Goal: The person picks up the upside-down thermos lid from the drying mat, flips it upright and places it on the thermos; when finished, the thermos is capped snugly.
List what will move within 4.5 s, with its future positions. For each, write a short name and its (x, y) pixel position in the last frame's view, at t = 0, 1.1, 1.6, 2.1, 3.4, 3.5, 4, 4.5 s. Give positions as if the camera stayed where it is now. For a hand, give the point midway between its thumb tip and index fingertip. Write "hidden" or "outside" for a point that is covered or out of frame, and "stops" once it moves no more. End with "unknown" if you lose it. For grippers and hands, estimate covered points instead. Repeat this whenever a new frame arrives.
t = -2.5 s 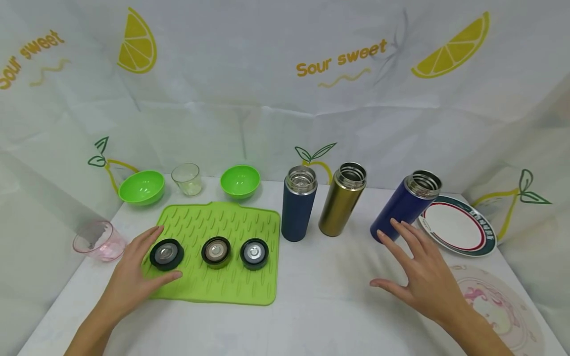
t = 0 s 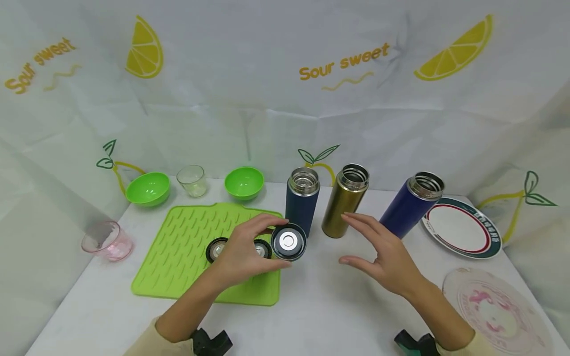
navy thermos lid: (289, 242) (315, 239) (316, 234) (315, 232) (290, 236) (287, 236) (269, 218) (263, 171)
left hand: (296, 244) (323, 242) (319, 230) (320, 236) (301, 249) (297, 249) (278, 230) (268, 179)
right hand: (349, 239) (332, 243) (335, 242) (336, 232) (327, 209) (321, 208) (310, 206) (301, 206)

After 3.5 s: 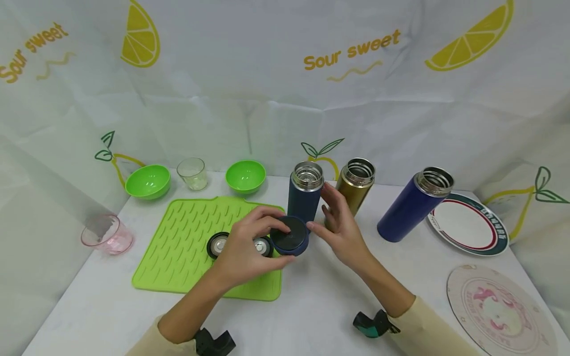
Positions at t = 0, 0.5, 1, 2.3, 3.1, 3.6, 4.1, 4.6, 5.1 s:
navy thermos lid: (290, 235) (273, 218) (265, 167) (268, 178) (269, 177) (264, 182) stops
navy thermos body: (304, 200) (304, 203) (296, 204) (293, 209) stops
left hand: (299, 247) (281, 228) (270, 175) (269, 184) (269, 183) (273, 182) (279, 185) (280, 182) (277, 177)
right hand: (324, 204) (313, 202) (304, 201) (296, 204) stops

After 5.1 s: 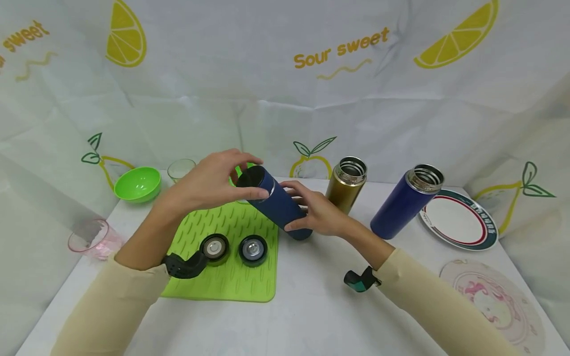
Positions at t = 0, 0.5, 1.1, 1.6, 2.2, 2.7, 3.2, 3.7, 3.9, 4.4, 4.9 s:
navy thermos lid: (256, 182) (255, 180) (255, 182) (252, 187) (252, 188) (260, 181) (280, 166) (295, 165) stops
navy thermos body: (284, 209) (282, 209) (281, 209) (280, 210) (280, 210) (284, 208) (283, 202) (293, 201) (294, 201) (296, 201) (298, 196)
left hand: (269, 177) (270, 174) (272, 182) (266, 197) (263, 200) (262, 190) (226, 213) (222, 240) (223, 245) (222, 249) (223, 244)
right hand: (288, 205) (288, 205) (289, 206) (287, 208) (287, 208) (290, 204) (295, 196) (301, 195) (303, 196) (303, 196) (305, 201)

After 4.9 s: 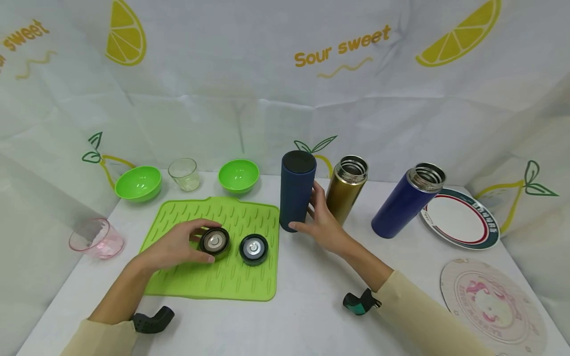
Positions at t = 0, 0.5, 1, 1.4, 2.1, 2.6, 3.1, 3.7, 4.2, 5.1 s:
gold thermos lid: (215, 241) (230, 223) (280, 218) (305, 222) (314, 220) (317, 218) (314, 215) (314, 217) (314, 217) (300, 222)
left hand: (223, 243) (239, 225) (283, 222) (307, 225) (317, 222) (314, 214) (312, 216) (313, 217) (314, 223) (307, 233)
right hand: (306, 200) (317, 210) (324, 218) (329, 218) (329, 223) (330, 223) (334, 216) (330, 225) (330, 225) (364, 188)

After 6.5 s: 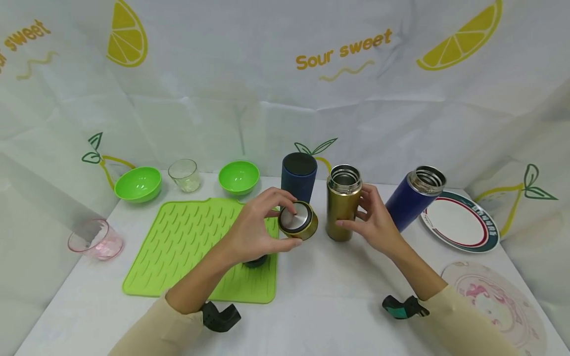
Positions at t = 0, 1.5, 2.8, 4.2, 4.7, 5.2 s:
gold thermos lid: (298, 221) (317, 220) (320, 227) (313, 226) (312, 229) (313, 224)
gold thermos body: (343, 206) (346, 239) (348, 241) (344, 240) stops
left hand: (304, 230) (322, 233) (330, 233) (333, 231) (331, 236) (333, 227)
right hand: (352, 204) (347, 237) stops

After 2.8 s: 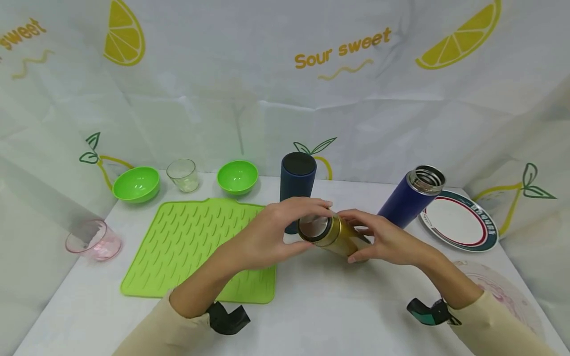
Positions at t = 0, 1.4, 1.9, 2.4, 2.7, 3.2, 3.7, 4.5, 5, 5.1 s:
gold thermos lid: (319, 227) (313, 226) (311, 229) (312, 224) (313, 223) (309, 228) (309, 226) (331, 201) (343, 173) (341, 172)
gold thermos body: (347, 241) (343, 240) (342, 241) (342, 239) (343, 239) (341, 241) (340, 242) (342, 227) (338, 208) (336, 206)
left hand: (329, 233) (332, 231) (331, 236) (332, 227) (329, 226) (326, 233) (326, 239) (281, 229) (248, 248) (249, 249)
right hand: (348, 239) (345, 239) (343, 240) (345, 238) (345, 238) (343, 241) (343, 241) (349, 224) (347, 202) (347, 201)

